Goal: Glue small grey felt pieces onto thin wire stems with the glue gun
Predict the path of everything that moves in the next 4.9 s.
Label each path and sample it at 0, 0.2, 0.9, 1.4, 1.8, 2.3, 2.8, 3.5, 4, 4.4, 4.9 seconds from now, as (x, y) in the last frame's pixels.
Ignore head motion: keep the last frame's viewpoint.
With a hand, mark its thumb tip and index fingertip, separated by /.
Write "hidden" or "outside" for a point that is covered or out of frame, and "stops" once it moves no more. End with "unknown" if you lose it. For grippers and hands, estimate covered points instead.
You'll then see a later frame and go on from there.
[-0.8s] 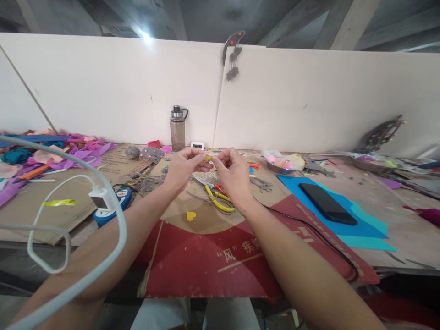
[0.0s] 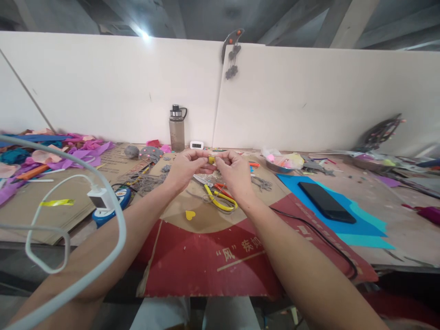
small yellow piece with thin grey strand: (211, 160) (211, 161) (212, 160) (198, 152) (183, 143) (181, 144) (184, 140) (185, 144) stops
left hand: (213, 159)/(212, 156) (214, 159)/(213, 159) (215, 160)/(213, 163) (200, 149)/(197, 151) (183, 139)/(181, 142) (180, 138)/(180, 140) (183, 138)/(182, 139) (186, 140)/(184, 142) stops
right hand: (217, 158)/(215, 161) (216, 160)/(214, 162) (215, 161)/(214, 164) (214, 160)/(210, 165) (206, 170)/(202, 176) (204, 185)/(202, 195) unknown

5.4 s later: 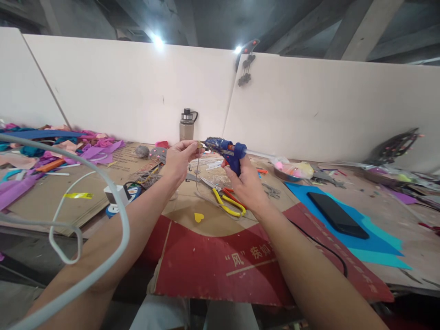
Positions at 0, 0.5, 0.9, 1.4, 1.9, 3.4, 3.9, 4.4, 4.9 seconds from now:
blue hot glue gun: (230, 149) (229, 150) (229, 150) (240, 151) hidden hidden hidden hidden hidden
small yellow piece with thin grey strand: (199, 146) (199, 145) (200, 146) (199, 145) (211, 152) (223, 162) (223, 163) (224, 165) (221, 167)
left hand: (199, 142)/(198, 144) (200, 142)/(198, 144) (201, 143)/(199, 145) (200, 143)/(198, 145) (208, 156)/(212, 155) (227, 160)/(224, 161) (226, 160)/(223, 161) (225, 164)/(225, 165) (225, 166)/(223, 168)
right hand: (228, 167)/(225, 155) (227, 166)/(225, 156) (227, 166)/(225, 156) (235, 166)/(236, 160) unknown

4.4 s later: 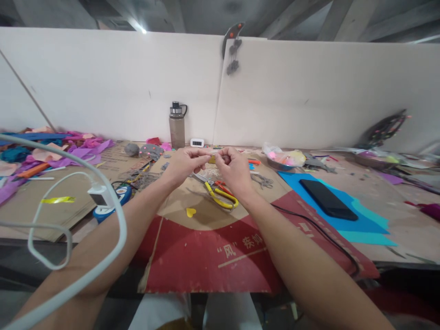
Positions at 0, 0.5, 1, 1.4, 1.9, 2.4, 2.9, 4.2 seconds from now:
blue hot glue gun: hidden hidden hidden hidden (235, 174) (241, 165) (221, 139) (212, 146)
small yellow piece with thin grey strand: (212, 159) (209, 161) (200, 152) (191, 146) (188, 140) (194, 145) (188, 146) (187, 146)
left hand: (212, 157)/(213, 159) (212, 159)/(211, 161) (200, 149)/(200, 151) (190, 143)/(188, 144) (183, 138)/(182, 139) (192, 144)/(190, 146) (185, 143)/(184, 144) (187, 141)/(185, 144)
right hand: (217, 155)/(218, 160) (213, 158)/(213, 161) (211, 159)/(210, 164) (206, 166)/(205, 173) (238, 165)/(241, 171) (237, 171)/(239, 174) (220, 159)/(218, 146) (214, 164)/(208, 155)

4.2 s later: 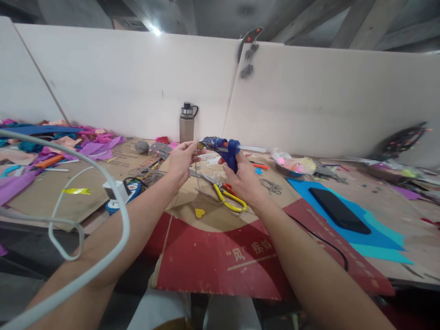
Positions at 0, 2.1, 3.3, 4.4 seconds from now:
blue hot glue gun: (225, 148) (245, 177) (259, 183) (259, 183)
small yellow piece with thin grey strand: (200, 146) (211, 148) (222, 155) (222, 157)
left hand: (200, 141)/(198, 143) (208, 151)/(209, 151) (222, 153)/(222, 152) (224, 156)/(224, 155)
right hand: (226, 165)/(221, 157) (247, 169)/(254, 169) (226, 156)/(226, 159) (226, 157)/(225, 161)

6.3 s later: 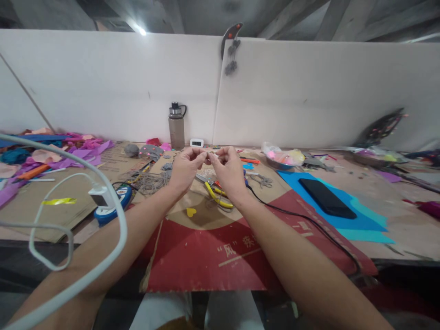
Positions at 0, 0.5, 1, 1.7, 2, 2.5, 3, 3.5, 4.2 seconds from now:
blue hot glue gun: (245, 178) (245, 178) (245, 178) (245, 178) (245, 178) (233, 173) (224, 165) (210, 150) (209, 150)
small yellow piece with thin grey strand: (208, 156) (210, 160) (187, 148) (176, 144) (180, 144) (186, 143) (187, 146) stops
left hand: (207, 154)/(207, 156) (211, 156)/(209, 160) (187, 144)/(184, 148) (176, 142)/(172, 145) (180, 143)/(177, 146) (183, 142)/(182, 145) (184, 145)/(183, 147) (187, 146)/(186, 149) (189, 145)/(188, 149)
right hand: (211, 154)/(214, 155) (211, 157)/(213, 160) (212, 159)/(211, 166) (189, 206)/(186, 210) (222, 166)/(225, 169) (233, 181)/(235, 176) unknown

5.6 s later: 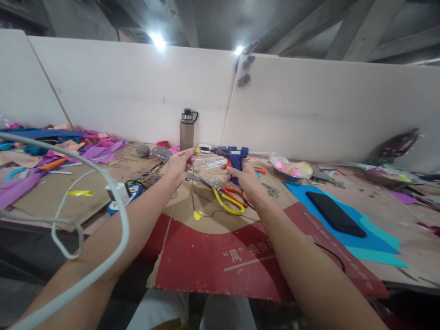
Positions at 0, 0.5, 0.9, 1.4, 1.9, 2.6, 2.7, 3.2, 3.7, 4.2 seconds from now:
blue hot glue gun: (233, 155) (239, 177) (250, 182) (250, 182) (250, 182) hidden hidden hidden hidden hidden
small yellow piece with thin grey strand: (198, 149) (207, 151) (215, 155) (219, 156) (220, 155) (222, 157) (221, 157) (223, 159) (218, 162) (224, 162)
left hand: (196, 149)/(194, 151) (205, 151)/(205, 152) (212, 154)/(213, 153) (216, 153)/(215, 155) (217, 153)/(216, 155) (221, 156)/(219, 158) (221, 155)/(220, 157) (224, 158)/(223, 159) (223, 160)/(218, 165) (224, 162)/(222, 163)
right hand: (228, 167)/(228, 164) (236, 169)/(240, 169) (215, 159)/(220, 158) (218, 157)/(219, 161) (220, 157)/(221, 163) (222, 157)/(225, 157) (223, 157)/(225, 157) (223, 159)/(222, 160) (219, 163)/(219, 164) (224, 161)/(224, 165)

